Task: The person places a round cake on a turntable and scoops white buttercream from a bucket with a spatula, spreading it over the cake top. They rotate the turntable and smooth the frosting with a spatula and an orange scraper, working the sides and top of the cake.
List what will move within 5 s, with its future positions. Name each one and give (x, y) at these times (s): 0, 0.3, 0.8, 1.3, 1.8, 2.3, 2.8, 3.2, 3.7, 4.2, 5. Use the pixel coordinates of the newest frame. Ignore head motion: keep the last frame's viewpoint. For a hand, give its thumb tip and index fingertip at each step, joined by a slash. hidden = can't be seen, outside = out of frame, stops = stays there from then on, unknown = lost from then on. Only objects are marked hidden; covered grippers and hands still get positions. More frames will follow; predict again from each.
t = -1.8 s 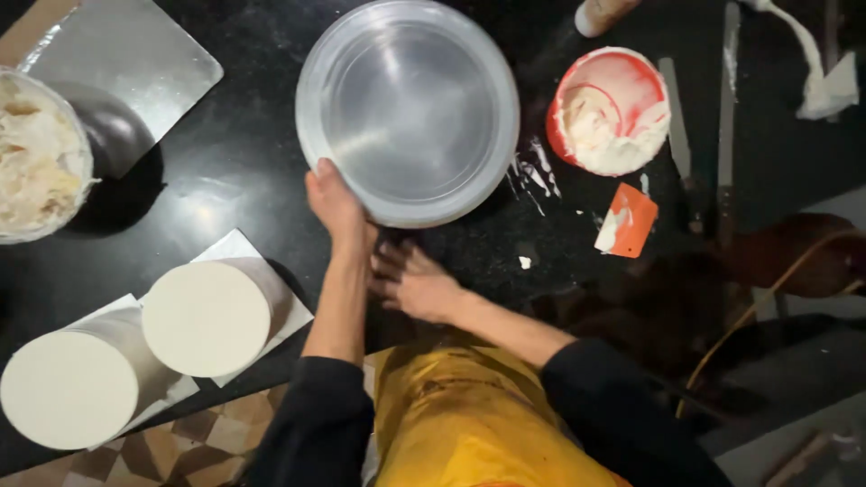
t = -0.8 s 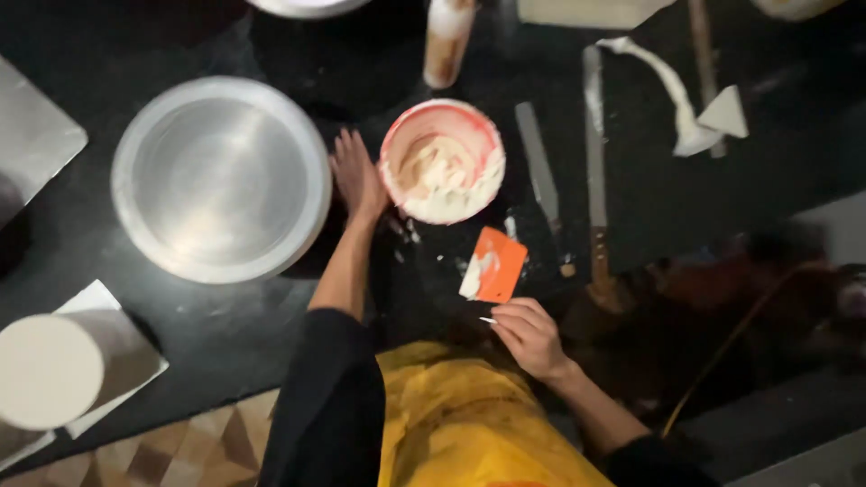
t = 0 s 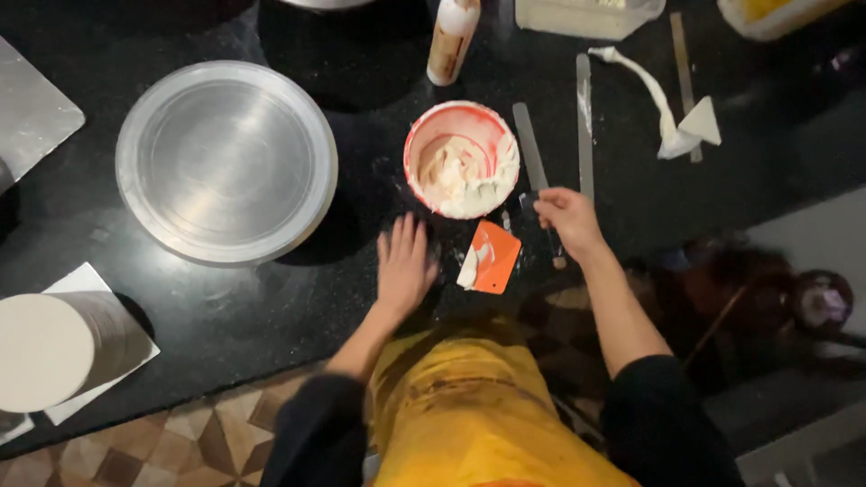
round white frosted cake on square foil board: (43, 350) (43, 350) (43, 350) (43, 350) (43, 350) (43, 350) (43, 350) (43, 350) (77, 409) (81, 408) (111, 302)
metal icing spatula with wooden handle: (536, 177) (536, 177) (536, 177) (536, 177) (570, 199) (283, 394) (327, 407) (158, 334) (185, 314) (160, 329) (235, 237)
dark gray wiping cloth: (429, 253) (411, 303) (385, 291) (359, 279) (291, 321) (367, 342) (345, 319) stops
small white scrap: (524, 200) (561, 201) (622, 201) (652, 194) stops
left hand: (433, 265)/(417, 223) (416, 308)/(399, 275) (372, 193)/(341, 165) (367, 285)/(349, 257) (280, 323)/(263, 304) (368, 322)/(340, 300) (358, 316)/(338, 300) (157, 424)/(132, 423) (192, 390)/(169, 384) (215, 401)/(190, 375) (226, 342)/(207, 290)
right hand: (536, 205)/(534, 199) (540, 190)/(539, 188) (629, 214)/(630, 207) (530, 236)/(537, 218) (576, 212)/(587, 215) (442, 354)/(444, 338) (424, 318)/(415, 309) (290, 329)/(288, 328) (280, 300)/(276, 294) (278, 305)/(276, 297) (345, 262)/(338, 248)

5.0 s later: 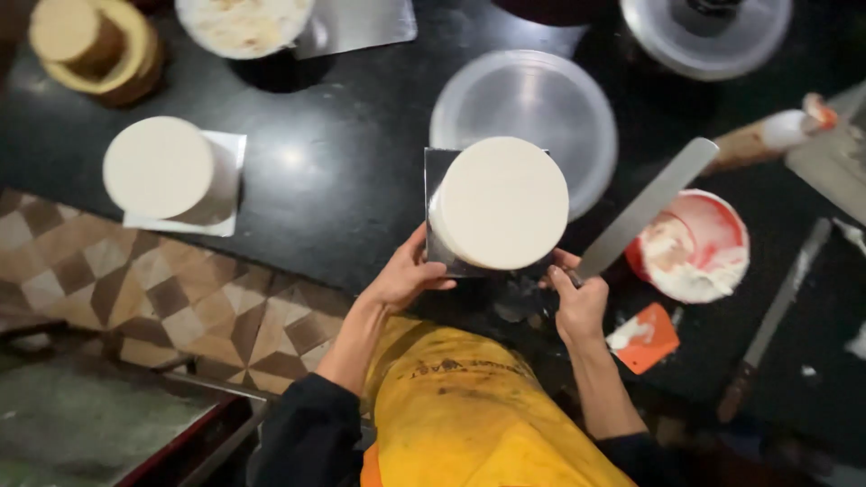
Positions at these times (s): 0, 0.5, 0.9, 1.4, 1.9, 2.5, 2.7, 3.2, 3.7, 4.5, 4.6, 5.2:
round silver cake turntable: (524, 133) (524, 133) (524, 133) (537, 183) (542, 187) (553, 182) (556, 184) (569, 191) stops
round white frosted cake on square foil board: (502, 204) (548, 151) (554, 141) (547, 177) (553, 181) (552, 180) (546, 183) (554, 184) (554, 183) (534, 166) stops
metal icing spatula with wooden handle: (629, 225) (668, 229) (676, 210) (635, 309) (587, 283) (604, 298) (638, 342) (644, 248) (645, 248) (474, 311) (430, 294) (628, 285)
dark gray wiping cloth: (521, 306) (521, 306) (521, 306) (521, 306) (521, 306) (521, 306) (521, 306) (521, 306) (521, 306) (469, 307) (430, 294) (416, 222)
left hand: (445, 266)/(441, 214) (466, 208)/(465, 202) (473, 206)/(473, 214) (480, 253)/(460, 190) (484, 255)/(474, 192) (487, 254)/(471, 193) (468, 261)/(454, 221) (470, 233)/(461, 202) (469, 235)/(453, 203) (457, 293)/(429, 262) (423, 272)/(416, 270) (421, 200)/(418, 191)
right hand: (553, 267)/(552, 253) (585, 228)/(595, 227) (601, 226)/(608, 227) (639, 353)/(641, 343) (587, 304)/(590, 299) (610, 326)/(611, 325) (636, 378)/(631, 377) (591, 279)/(609, 270) (593, 275)/(610, 270) (476, 336)/(482, 318) (464, 331)/(462, 316) (597, 325)/(600, 331)

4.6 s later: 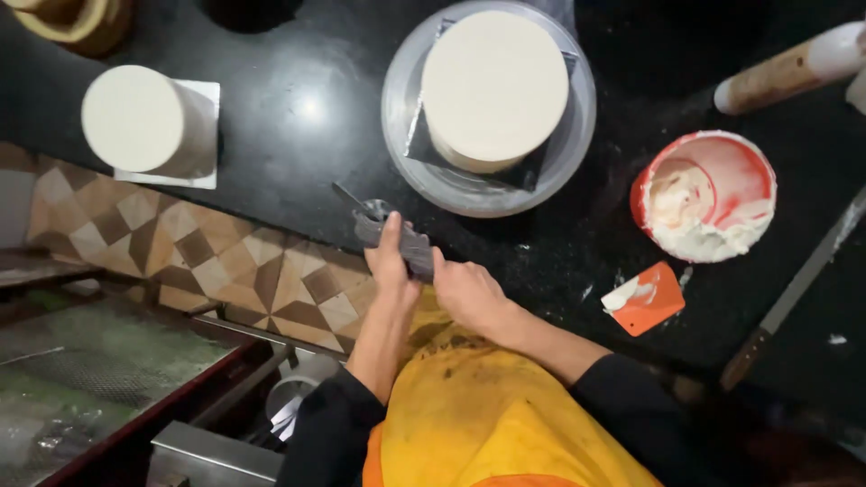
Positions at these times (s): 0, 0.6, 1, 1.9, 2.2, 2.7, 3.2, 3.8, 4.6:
round silver cake turntable: (489, 108) (489, 108) (504, 124) (501, 135) (498, 143) (492, 146) (505, 150) (501, 162) (505, 166)
round white frosted cake on square foil board: (494, 89) (494, 89) (504, 122) (511, 130) (507, 138) (491, 152) (497, 164) (501, 182) (512, 179)
metal icing spatula with wooden handle: (399, 241) (611, 218) (652, 215) (625, 163) (642, 163) (643, 220) (615, 248) (617, 231) (612, 232)
dark gray wiping cloth: (394, 239) (373, 165) (391, 188) stops
left hand: (395, 219)/(390, 217) (389, 142)/(389, 133) (430, 210)/(443, 208) (441, 211)/(429, 164) (397, 117)/(395, 101) (471, 279)/(475, 288) (546, 345)/(582, 308) (588, 330)/(632, 294) (586, 325)/(627, 290)
right hand: (442, 277)/(439, 262) (581, 264)/(585, 270) (613, 245)/(613, 245) (596, 191)/(598, 192) (611, 199)/(612, 201) (622, 258)/(638, 226) (624, 279)/(637, 246) (623, 263)/(640, 233) (618, 261)/(632, 232)

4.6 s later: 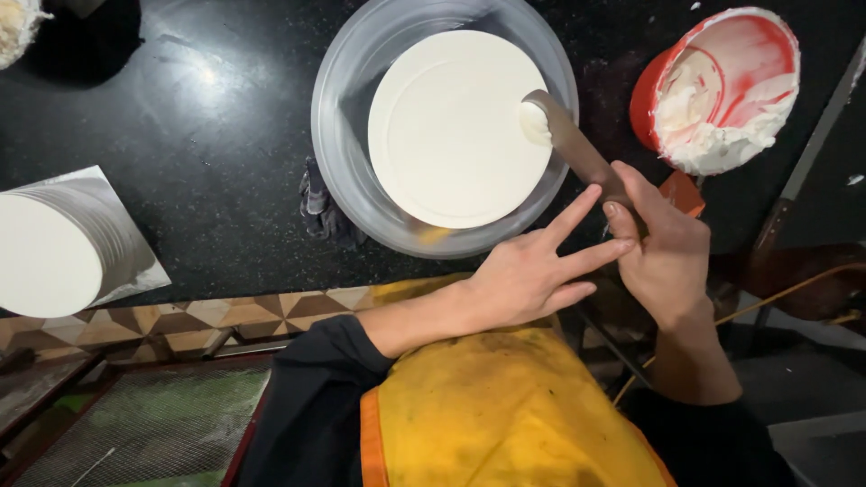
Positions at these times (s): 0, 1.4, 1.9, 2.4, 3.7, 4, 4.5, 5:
round silver cake turntable: (445, 122) (462, 113) (464, 113) (455, 102) (479, 114) stops
round white frosted cake on square foil board: (460, 129) (488, 112) (492, 113) (484, 98) (491, 118) stops
metal icing spatula with wooden handle: (595, 169) (585, 168) (579, 172) (583, 188) (692, 236) (810, 196) outside (793, 186)
red bucket of buttercream: (719, 92) (719, 92) (719, 92) (719, 92) (719, 92) (719, 92) (828, 143) (840, 137)
left hand: (590, 289)/(628, 247) (585, 285)/(619, 244) (582, 289)/(611, 246) (556, 310)/(577, 268) (622, 200)/(620, 185) (644, 186)/(643, 168) (655, 178)/(657, 157) (662, 170)/(660, 160)
right hand: (610, 204)/(621, 164) (600, 200)/(602, 160) (594, 203)/(591, 162) (600, 215)/(593, 171) (692, 300)/(705, 263) (838, 234)/(842, 203) outside (819, 207)/(791, 202)

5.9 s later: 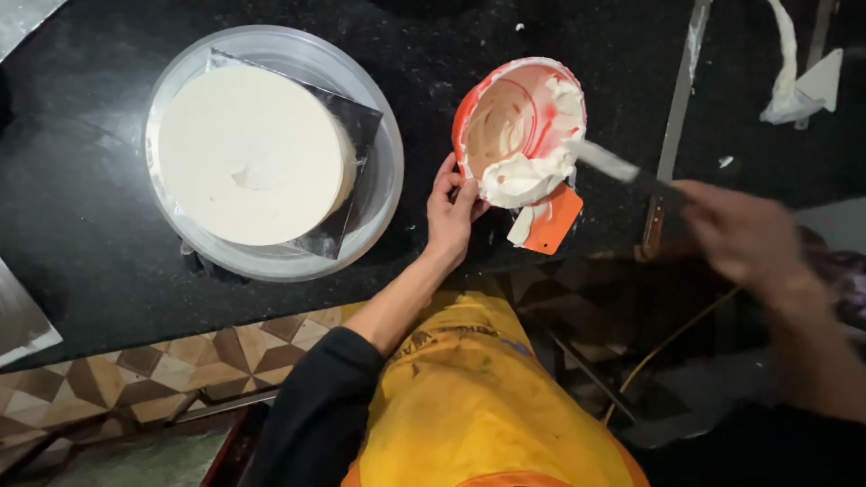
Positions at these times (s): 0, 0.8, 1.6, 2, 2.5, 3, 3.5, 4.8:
metal icing spatula with wooden handle: (647, 183) (657, 185) (535, 219) (573, 189) (362, 193) (308, 192) (298, 218) (343, 180)
red bucket of buttercream: (521, 133) (522, 132) (502, 118) (489, 101) stops
left hand: (472, 179)/(470, 188) (471, 177)/(471, 187) (461, 165)/(467, 169) (409, 241)/(418, 215) (249, 258)/(270, 246) (279, 256)/(294, 256) (289, 267)/(306, 265) (304, 280)/(321, 284)
right hand: (696, 214)/(677, 193) (709, 221)/(685, 193) (550, 241)/(536, 225) (579, 219)/(567, 206) (405, 257)/(389, 207) (359, 242)/(333, 201) (351, 259)/(318, 229) (393, 225)/(369, 188)

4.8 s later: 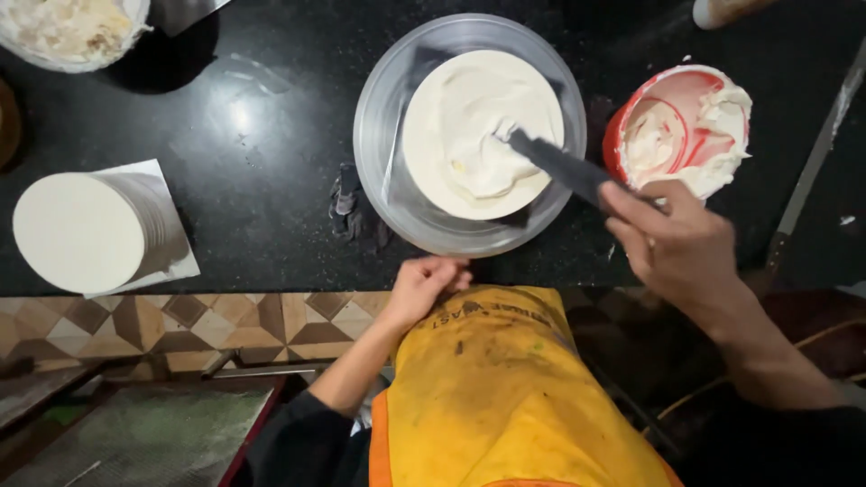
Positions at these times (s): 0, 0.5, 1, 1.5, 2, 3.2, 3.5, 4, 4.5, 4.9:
round silver cake turntable: (470, 135) (472, 133) (468, 132) (471, 130) (469, 130) (472, 131) (469, 132) (475, 125) (454, 145) (452, 129)
round white frosted cake on square foil board: (483, 134) (487, 132) (482, 132) (488, 127) (485, 130) (485, 129) (486, 128) (490, 125) (453, 143) (449, 132)
metal icing spatula with wooden handle: (575, 173) (564, 194) (559, 195) (562, 194) (556, 194) (556, 192) (551, 192) (546, 197) (645, 206) (603, 291)
left hand: (440, 256)/(450, 263) (410, 227)/(418, 239) (453, 262)/(458, 271) (419, 235)/(420, 238) (456, 266)/(463, 271) (435, 244)/(444, 244) (434, 252)/(443, 262) (407, 227)/(415, 241) (337, 88)/(341, 118) (337, 170)/(353, 170)
right hand: (610, 224)/(607, 186) (601, 243)/(591, 207) (595, 242)/(584, 206) (597, 243)/(586, 206) (592, 243)/(581, 206) (588, 244)/(580, 206) (586, 242)/(577, 204) (579, 246)/(572, 206) (619, 260)/(647, 228) (588, 335)/(608, 309)

